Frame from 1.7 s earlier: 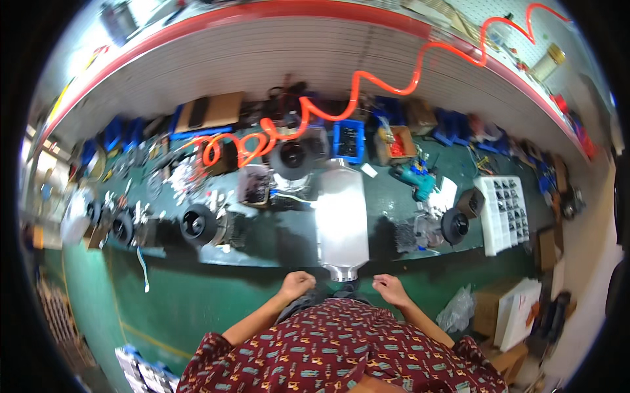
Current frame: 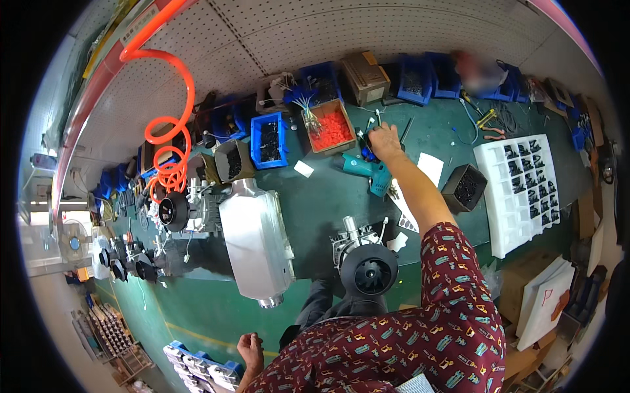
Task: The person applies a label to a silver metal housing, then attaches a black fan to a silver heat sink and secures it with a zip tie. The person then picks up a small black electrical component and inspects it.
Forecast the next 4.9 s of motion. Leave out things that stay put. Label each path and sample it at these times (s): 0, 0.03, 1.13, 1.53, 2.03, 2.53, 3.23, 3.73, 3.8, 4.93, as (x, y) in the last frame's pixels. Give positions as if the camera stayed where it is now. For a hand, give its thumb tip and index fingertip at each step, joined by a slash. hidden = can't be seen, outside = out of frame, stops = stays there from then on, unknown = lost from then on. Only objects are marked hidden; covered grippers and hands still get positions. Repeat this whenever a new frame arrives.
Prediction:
yellow label: hidden hidden (375, 129) (344, 175) (273, 287) (240, 298) (249, 307) (246, 306) stops
left hand: (254, 333)/(256, 337) (255, 333)/(257, 337) (272, 288)/(274, 285) (313, 198)/(309, 175) (265, 282)/(267, 278) (231, 298)/(236, 296) (244, 302)/(247, 297) (241, 305)/(244, 298) (240, 306)/(243, 298) (242, 311)/(243, 302)
right hand: (373, 140)/(372, 139) (374, 141)/(373, 139) (377, 123)/(381, 118) (361, 167)/(366, 166) (261, 274)/(268, 273) (295, 269)/(305, 266) (248, 306)/(249, 305) (248, 305)/(248, 303) (247, 305)/(247, 303) (245, 308)/(246, 308)

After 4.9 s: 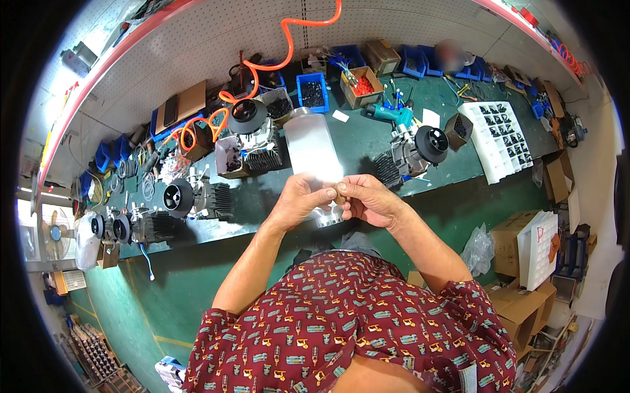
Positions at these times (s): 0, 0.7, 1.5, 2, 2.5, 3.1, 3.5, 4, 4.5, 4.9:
yellow label: (338, 194) (333, 192) (310, 135) (308, 127) stops
white label backing paper: hidden hidden (352, 168) (342, 155) hidden hidden hidden hidden (337, 148) (369, 206)
left hand: (335, 193)/(332, 188) (331, 196)/(329, 188) (299, 150)/(298, 151) (300, 139)/(301, 144) (297, 138)/(294, 144) (300, 140)/(295, 145) (300, 138)/(295, 144) (300, 139)/(295, 146) (301, 142)/(294, 150) (294, 209)/(289, 216)
right hand: (342, 186)/(336, 193) (338, 188)/(336, 181) (328, 143)/(331, 149) (322, 135)/(324, 140) (317, 131)/(321, 138) (318, 134)/(321, 139) (318, 134)/(321, 138) (317, 133)/(322, 138) (328, 124)/(334, 135) (362, 183)/(367, 191)

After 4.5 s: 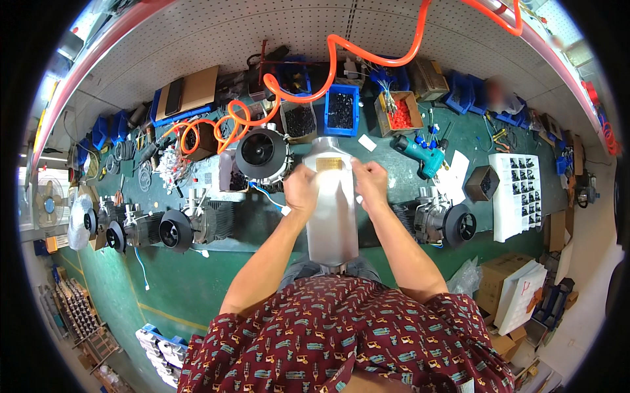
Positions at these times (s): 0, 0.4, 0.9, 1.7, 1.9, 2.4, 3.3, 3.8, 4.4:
white label backing paper: (359, 199) (376, 252) (357, 234) (311, 160) (308, 154) (306, 157) (287, 209) (280, 220) (280, 220)
left hand: (320, 175)/(311, 182) (299, 242)/(292, 247) (351, 241)/(349, 233) (308, 171)/(306, 169) (304, 162)/(301, 163) (303, 164)/(303, 165) (294, 211)/(293, 206) (320, 177)/(319, 180) (317, 169)/(313, 172)
right hand: (354, 159)/(359, 174) (374, 222)/(377, 232) (369, 195)/(368, 206) (341, 183)/(339, 175) (340, 173)/(339, 167) (329, 161)/(321, 155) (342, 156)/(341, 154) (346, 163)/(345, 160) (342, 169)/(342, 175)

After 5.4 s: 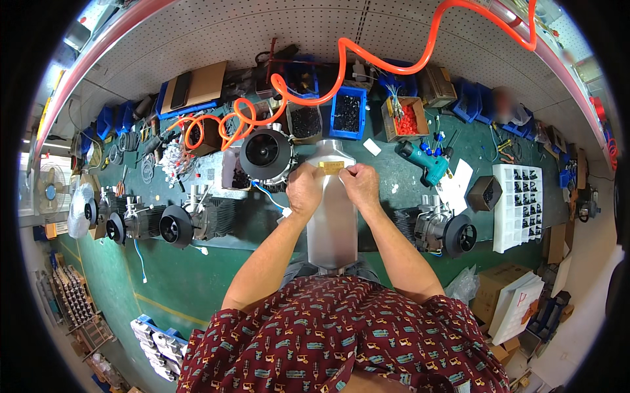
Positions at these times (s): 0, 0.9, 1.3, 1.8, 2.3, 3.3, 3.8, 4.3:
left hand: (320, 170)/(314, 174) (319, 169)/(312, 171) (318, 169)/(312, 172) (320, 169)/(314, 173) (319, 168)/(313, 173) (313, 205)/(310, 196) (348, 202)/(336, 169) (332, 220)/(328, 216)
right hand: (342, 172)/(346, 175) (342, 170)/(345, 173) (342, 169)/(345, 173) (344, 170)/(345, 173) (342, 170)/(345, 173) (368, 176)/(371, 190) (364, 183)/(367, 195) (364, 190)/(370, 202)

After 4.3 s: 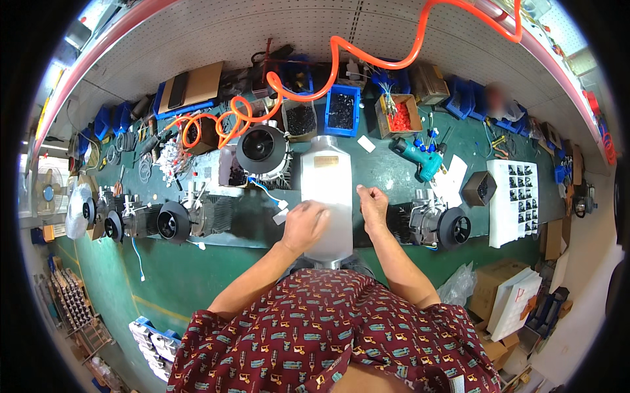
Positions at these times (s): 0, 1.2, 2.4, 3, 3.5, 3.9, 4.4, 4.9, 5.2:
silver metal housing cover: (327, 199) (327, 199) (327, 199) (327, 199) (327, 199) (329, 203) (324, 200) (510, 235) (496, 205)
yellow label: (326, 161) (326, 161) (326, 161) (326, 161) (326, 161) (328, 162) (330, 143) (467, 156) (508, 164)
white label backing paper: (281, 217) (287, 215) (285, 216) (275, 220) (264, 209) stops
left hand: (327, 214)/(324, 211) (284, 223)/(278, 214) (285, 219)/(280, 215) (277, 223)/(270, 221) (296, 235)/(297, 238) (313, 220)/(305, 212) (297, 226)/(292, 200) (456, 330)/(457, 244) (390, 281)/(385, 251)
right hand: (359, 186)/(365, 198) (369, 203)/(374, 213) (366, 205)/(370, 217) (363, 206)/(368, 216) (364, 226)/(361, 226) (350, 223)/(354, 213) (343, 236)/(353, 207) (507, 266)/(484, 237) (490, 220)/(497, 206)

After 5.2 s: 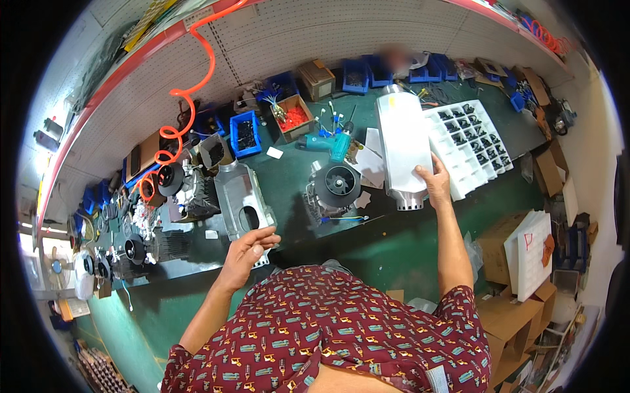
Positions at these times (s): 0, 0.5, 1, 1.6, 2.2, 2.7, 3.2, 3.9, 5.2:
silver metal housing cover: (405, 147) (377, 161) (375, 157) stops
yellow label: (391, 100) (371, 132) stops
heat sink assembly with black fan: (187, 193) (187, 193) (196, 189) (187, 212) (192, 239) (196, 242) (217, 208) (241, 211) (251, 212)
left hand: (259, 248)/(273, 229) (224, 263)/(235, 265) (195, 216)/(227, 218) (197, 220)/(215, 198) (183, 234)/(202, 217) (173, 232)/(191, 220) (199, 187)/(187, 182) (249, 197)/(214, 178) (250, 248)/(253, 253)
right hand: (414, 168)/(424, 153) (393, 175)/(397, 167) (305, 141)/(304, 139) (196, 213)/(195, 191) (205, 222)/(185, 209) (227, 228)/(210, 215) (201, 266)/(198, 276) (233, 245)/(228, 264) (279, 234)/(286, 234)

